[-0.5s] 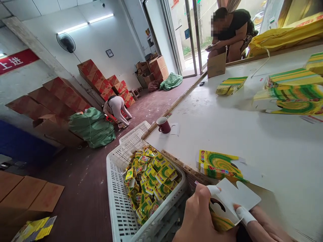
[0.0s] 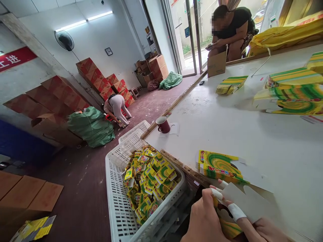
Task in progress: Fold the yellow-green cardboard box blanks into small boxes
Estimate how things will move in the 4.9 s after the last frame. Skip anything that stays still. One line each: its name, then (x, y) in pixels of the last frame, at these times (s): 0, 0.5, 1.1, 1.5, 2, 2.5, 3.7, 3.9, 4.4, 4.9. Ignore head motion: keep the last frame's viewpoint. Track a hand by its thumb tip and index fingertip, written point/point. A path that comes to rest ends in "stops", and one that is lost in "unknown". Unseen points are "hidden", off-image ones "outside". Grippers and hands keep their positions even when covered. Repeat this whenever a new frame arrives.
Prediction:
yellow-green cardboard box: (233, 215) (222, 204) (220, 201) (206, 192) hidden hidden hidden hidden hidden hidden
yellow-green cardboard box: (222, 165) (222, 165) (222, 165) (222, 165) (221, 159) (206, 199) (215, 199) (218, 204) (229, 213) (219, 203)

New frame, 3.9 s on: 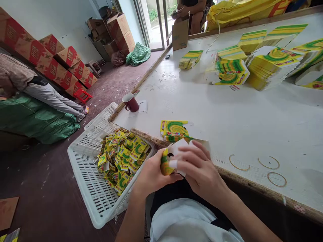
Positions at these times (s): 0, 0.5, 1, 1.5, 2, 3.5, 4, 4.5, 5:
yellow-green cardboard box: (173, 160) (180, 164) (174, 160) (174, 158) (130, 144) hidden hidden hidden hidden
yellow-green cardboard box: (175, 128) (175, 128) (175, 128) (175, 128) (175, 128) (161, 156) (170, 160) (183, 167) (178, 161)
left hand: (180, 178)/(169, 150) (180, 170)/(177, 154) (170, 168)/(169, 153) (175, 168)/(172, 151) (145, 153)/(125, 141) unknown
right hand: (180, 164)/(175, 163) (179, 158)/(167, 146) (184, 161)/(176, 143) (183, 163)/(177, 159) (182, 142)/(183, 132) (170, 168)/(170, 163) (185, 160)/(177, 165) (179, 159)/(168, 146) (183, 160)/(175, 142)

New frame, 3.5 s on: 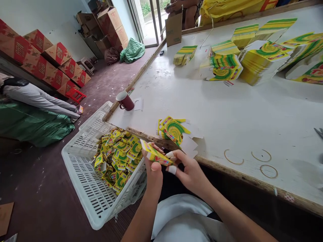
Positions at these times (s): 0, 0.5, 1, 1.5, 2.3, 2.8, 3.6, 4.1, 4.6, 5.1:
yellow-green cardboard box: (157, 155) (166, 159) (180, 166) (174, 160) (167, 154) hidden hidden hidden hidden hidden
yellow-green cardboard box: (174, 129) (174, 129) (174, 129) (174, 129) (174, 129) (173, 123) (169, 128) (153, 147) (159, 151) (154, 153)
right hand: (167, 166)/(167, 161) (181, 158)/(173, 164) (175, 157)/(165, 144) (180, 158)/(171, 140) (171, 164)/(173, 136) (182, 129)/(181, 122) (190, 128)/(179, 128) (175, 149)/(171, 147) (168, 163)/(178, 163) (166, 165)/(167, 159)

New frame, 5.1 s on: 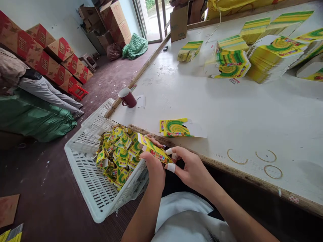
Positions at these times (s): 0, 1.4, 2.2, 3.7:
yellow-green cardboard box: (155, 150) (179, 162) (173, 155) hidden
yellow-green cardboard box: (175, 127) (175, 127) (175, 127) (160, 150)
left hand: (135, 151)/(156, 136) (182, 169)/(175, 152) (173, 165)/(167, 147) (157, 148)/(170, 137)
right hand: (167, 162)/(168, 157) (176, 153)/(168, 137) (184, 157)/(172, 154) (174, 157)/(182, 155)

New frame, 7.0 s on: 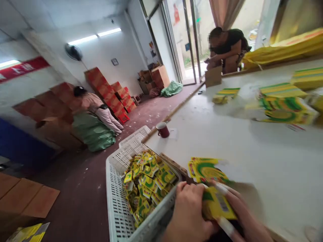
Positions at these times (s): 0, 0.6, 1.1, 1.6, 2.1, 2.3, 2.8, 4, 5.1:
yellow-green cardboard box: (218, 204) (204, 192) hidden hidden hidden hidden hidden hidden hidden
yellow-green cardboard box: (208, 170) (208, 170) (208, 167) (209, 158) (191, 182) (188, 185) (203, 184) (210, 201) (212, 189)
left hand: (219, 223)/(211, 193) (206, 203)/(197, 179) (199, 198)/(195, 187) (220, 200)/(213, 185) (176, 181)/(186, 168) (175, 182)/(189, 181) (185, 183)/(184, 169) (217, 211)/(212, 187) (212, 204)/(206, 181)
right hand: (225, 216)/(221, 191) (212, 200)/(209, 177) (235, 181)/(216, 167) (233, 174)/(226, 161) (199, 210)/(202, 189) (194, 218)/(193, 194) (229, 195)/(214, 190) (212, 207)/(200, 179) (220, 200)/(217, 171)

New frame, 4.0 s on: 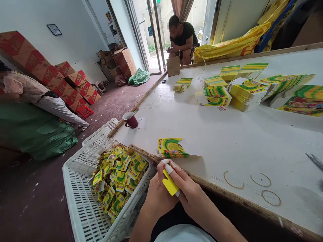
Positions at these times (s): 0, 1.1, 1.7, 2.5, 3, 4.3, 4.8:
yellow-green cardboard box: (171, 182) (172, 171) hidden hidden hidden hidden hidden
yellow-green cardboard box: (172, 146) (172, 146) (170, 147) (146, 176) (162, 172) (176, 182) (171, 174)
left hand: (177, 185)/(173, 167) (173, 181)/(168, 164) (143, 174)/(136, 164) (131, 171)/(146, 167) (152, 166)/(153, 164) (178, 191)/(174, 171) (169, 184)/(165, 167)
right hand: (173, 184)/(163, 163) (178, 176)/(176, 153) (186, 153)/(177, 144) (155, 202)/(153, 182) (166, 178)/(163, 173) (173, 173)/(161, 161) (177, 176)/(167, 159)

